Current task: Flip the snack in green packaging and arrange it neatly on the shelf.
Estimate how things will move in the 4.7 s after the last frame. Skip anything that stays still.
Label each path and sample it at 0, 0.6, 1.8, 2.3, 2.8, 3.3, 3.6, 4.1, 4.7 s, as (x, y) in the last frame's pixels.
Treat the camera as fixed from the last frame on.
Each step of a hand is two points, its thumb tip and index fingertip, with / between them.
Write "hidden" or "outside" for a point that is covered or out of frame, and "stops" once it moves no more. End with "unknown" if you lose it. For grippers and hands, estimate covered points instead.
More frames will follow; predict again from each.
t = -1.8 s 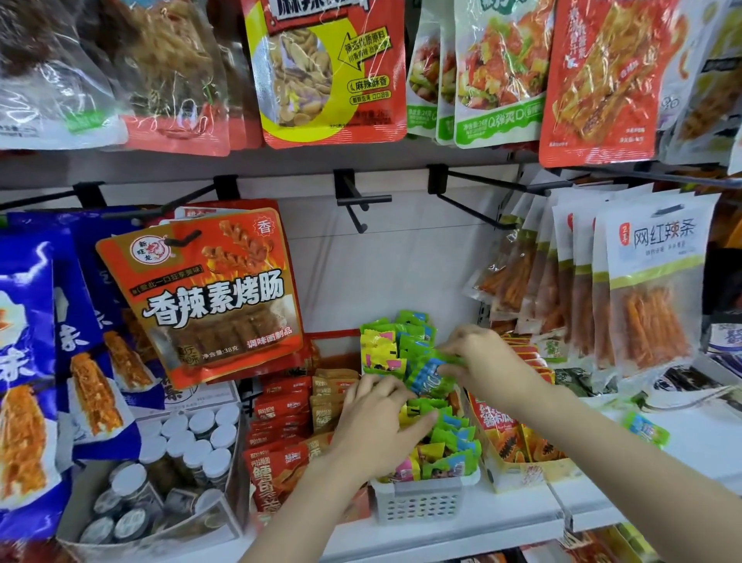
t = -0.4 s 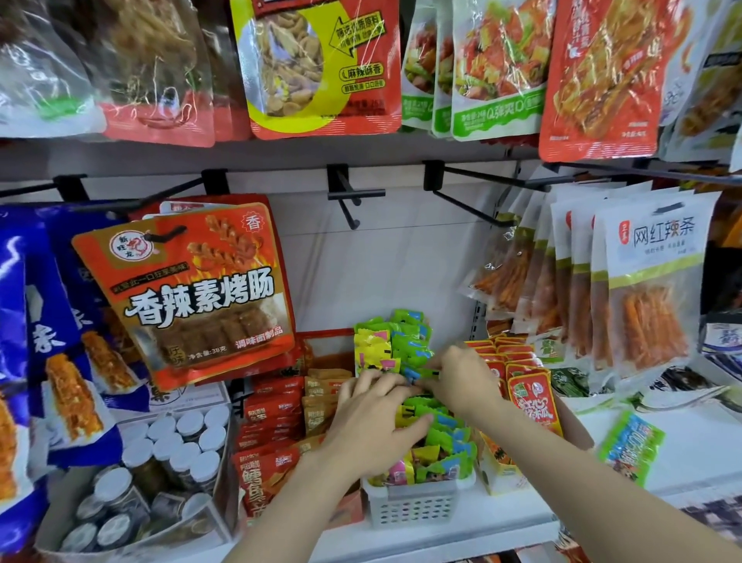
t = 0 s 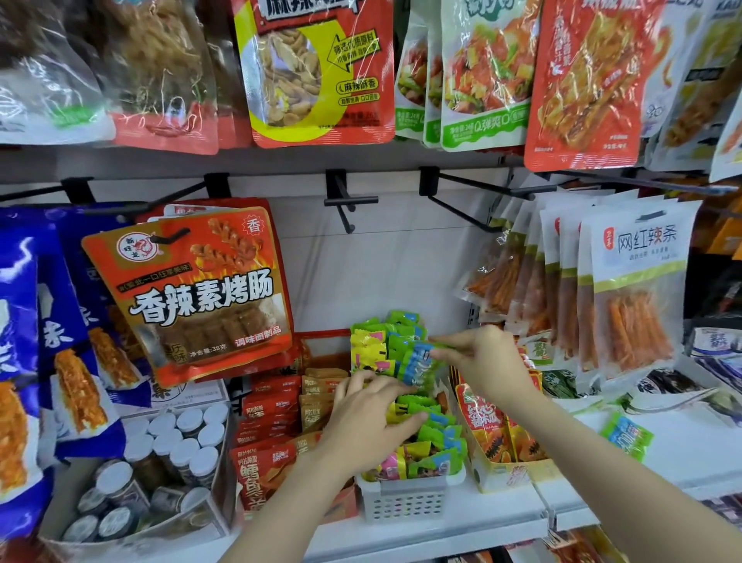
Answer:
green sausage snack packet: (417, 366) (474, 348) (449, 338) (431, 366) (435, 356) (423, 366) (485, 310) (455, 335) (435, 349)
left hand: (428, 409)/(417, 383) (435, 404)/(430, 387) (429, 409)/(433, 379) (422, 429)/(405, 380) (406, 409)/(414, 383) (388, 401)/(373, 398) (374, 376)/(374, 373) (427, 394)/(414, 387) (423, 400)/(414, 387)
right hand: (428, 352)/(428, 339) (507, 294)/(501, 280) (485, 280)/(454, 294) (466, 307)/(448, 312) (480, 284)/(447, 288) (458, 313)/(451, 319) (517, 291)/(518, 289) (491, 310)/(486, 297) (464, 322)/(458, 313)

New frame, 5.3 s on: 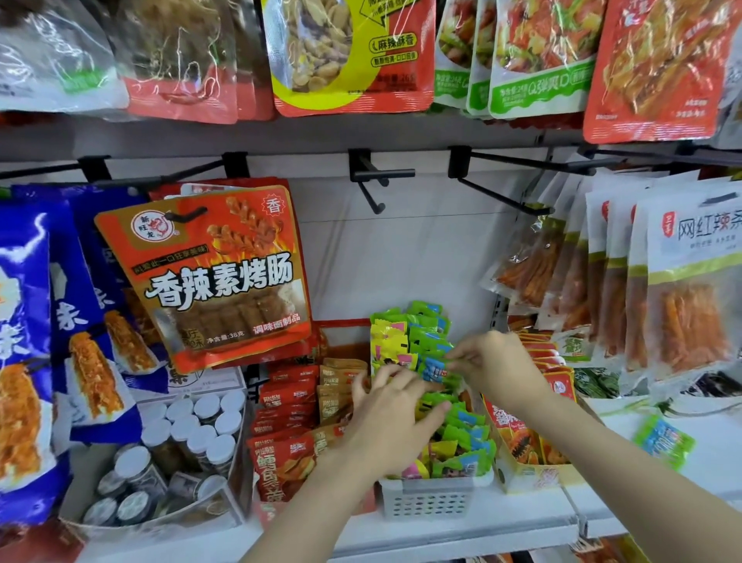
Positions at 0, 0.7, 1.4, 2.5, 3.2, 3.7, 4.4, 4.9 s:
green sausage snack packet: hidden hidden (467, 316) (462, 346) (455, 345) (457, 342) (459, 347) (496, 305)
left hand: (447, 396)/(438, 383) (448, 399)/(435, 385) (451, 399)/(439, 378) (415, 385)/(411, 403) (451, 430)/(431, 364) (397, 365)/(419, 354) (426, 388)/(409, 348) (456, 373)/(431, 340)
right hand: (444, 363)/(443, 358) (430, 354)/(425, 337) (494, 279)/(501, 284) (508, 283)/(505, 279) (494, 297)/(482, 291) (492, 291)/(475, 280) (501, 300)/(493, 301) (535, 284)/(540, 275)

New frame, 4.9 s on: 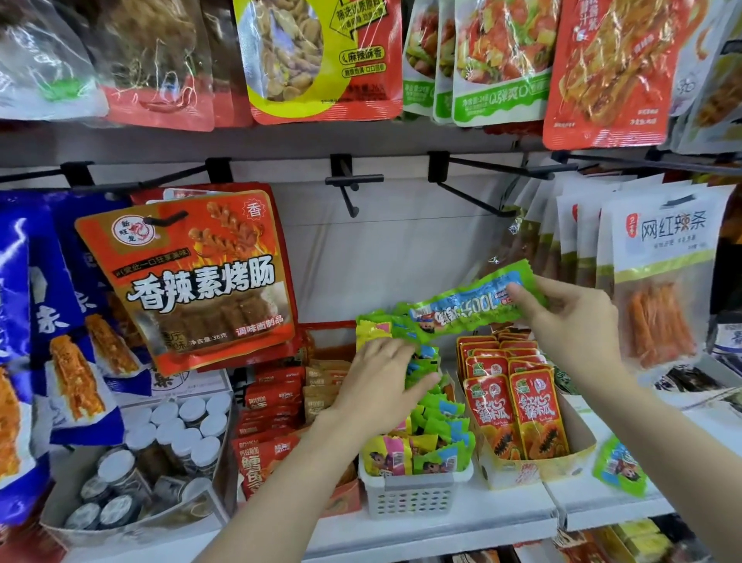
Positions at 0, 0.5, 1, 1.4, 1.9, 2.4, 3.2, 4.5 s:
green sausage snack packet: (473, 304) (433, 345) (406, 364) hidden hidden hidden hidden hidden
green sausage snack packet: hidden hidden hidden hidden hidden (486, 309) (431, 343) (429, 343)
left hand: (436, 371)/(414, 340) (429, 393)/(415, 368) (423, 391)/(413, 374) (426, 394)/(408, 378) (424, 394)/(408, 378) (428, 382)/(407, 352) (381, 384)/(392, 378) (417, 429)/(410, 367)
right hand: (509, 283)/(515, 275) (440, 327)/(444, 320) (409, 358)/(413, 357) (431, 341)/(425, 344) (409, 352)/(413, 348) (513, 277)/(522, 280) (479, 291)/(483, 297) (460, 292)/(444, 291)

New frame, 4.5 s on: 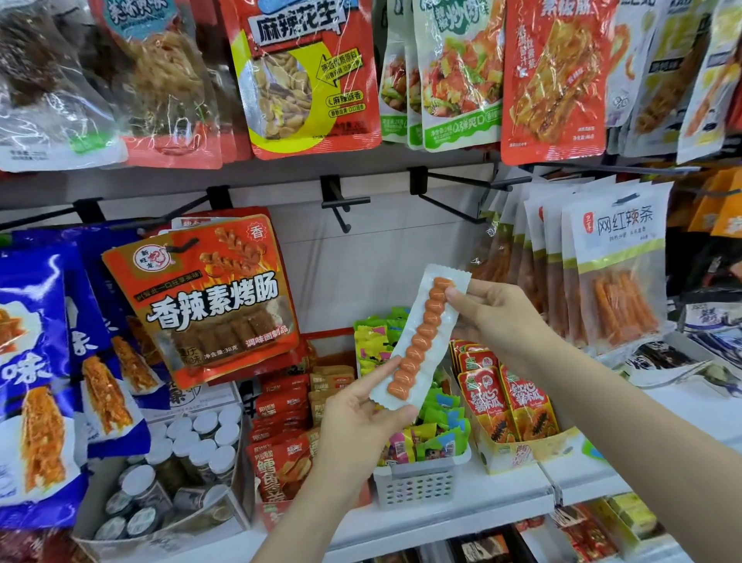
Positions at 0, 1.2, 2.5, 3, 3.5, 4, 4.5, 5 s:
green sausage snack packet: (421, 339) (422, 333) (407, 357) hidden hidden hidden hidden hidden
green sausage snack packet: hidden hidden hidden hidden hidden (453, 307) (431, 336) (429, 353)
left hand: (417, 416)/(405, 361) (395, 378)/(392, 335) (422, 381)/(406, 373) (421, 377)/(405, 371) (417, 380)/(401, 374) (417, 373)/(398, 347) (406, 375)/(409, 368) (379, 376)/(400, 377)
right hand: (445, 292)/(431, 292) (456, 299)/(448, 307) (407, 350)/(409, 339) (413, 326)/(413, 325) (399, 348)/(404, 345) (479, 274)/(491, 273) (467, 281)/(468, 283) (466, 298)/(467, 298)

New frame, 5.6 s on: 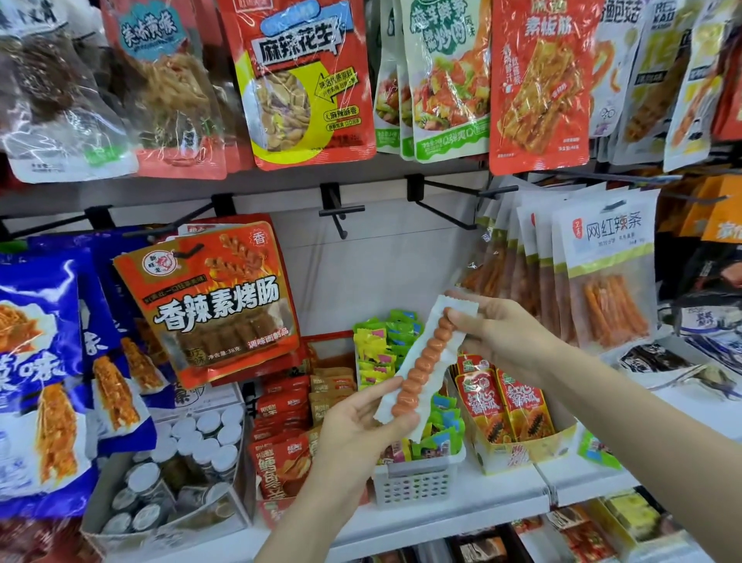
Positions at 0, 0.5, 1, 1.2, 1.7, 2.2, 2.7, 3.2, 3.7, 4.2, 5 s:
green sausage snack packet: (425, 366) (422, 357) (420, 358) (415, 350) (461, 295) (422, 325) (404, 348) hidden hidden hidden hidden
green sausage snack packet: hidden hidden hidden hidden hidden hidden hidden hidden hidden (430, 308) (408, 333)
left hand: (423, 422)/(408, 382) (391, 384)/(385, 371) (391, 388)/(389, 360) (387, 383)/(374, 345) (407, 351)/(392, 322) (419, 377)/(403, 363) (417, 376)/(404, 364) (418, 373)/(403, 364) (417, 375)/(402, 369) (414, 364)/(391, 333) (380, 373)/(383, 358)
right hand: (446, 312)/(440, 300) (447, 309)/(434, 306) (465, 293)/(443, 304) (452, 323)/(454, 300) (481, 282)/(485, 270) (433, 305)/(433, 297) (402, 349)/(414, 338) (402, 328)/(417, 338) (404, 341)/(404, 336) (449, 278)/(459, 276) (452, 287)/(456, 289)

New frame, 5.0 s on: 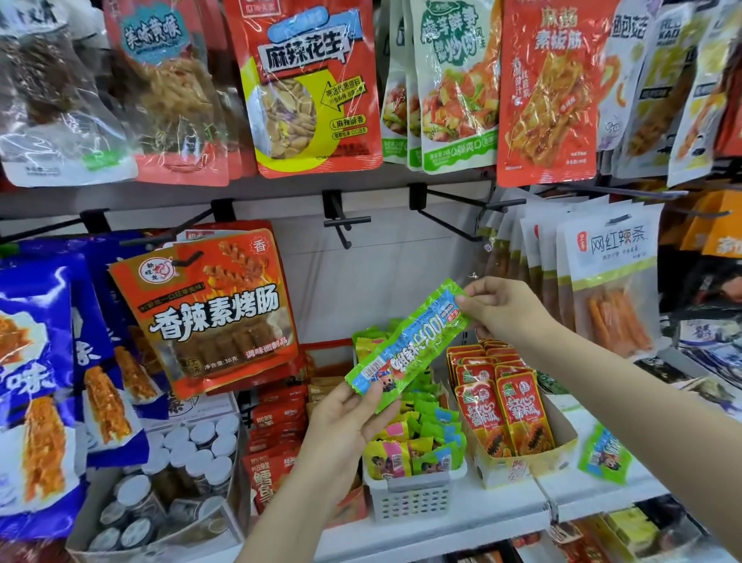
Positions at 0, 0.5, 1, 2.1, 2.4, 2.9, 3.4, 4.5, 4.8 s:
green sausage snack packet: (410, 345) (414, 344) (407, 355) (427, 330) (451, 307) (415, 337) (400, 360) hidden hidden
green sausage snack packet: hidden hidden hidden hidden hidden hidden hidden (435, 327) (480, 316)
left hand: (382, 386)/(384, 370) (387, 388)/(390, 364) (400, 416)/(379, 367) (365, 372)/(364, 355) (404, 350)/(395, 331) (420, 381)/(403, 370) (416, 381)/(404, 369) (414, 379)/(403, 365) (417, 367)/(401, 346)
right hand: (455, 298)/(459, 300) (460, 290)/(437, 300) (438, 321)/(438, 308) (462, 304)/(458, 294) (476, 289)/(481, 276) (419, 323)/(419, 308) (406, 351)/(409, 343) (450, 306)/(462, 308) (501, 286)/(509, 286)

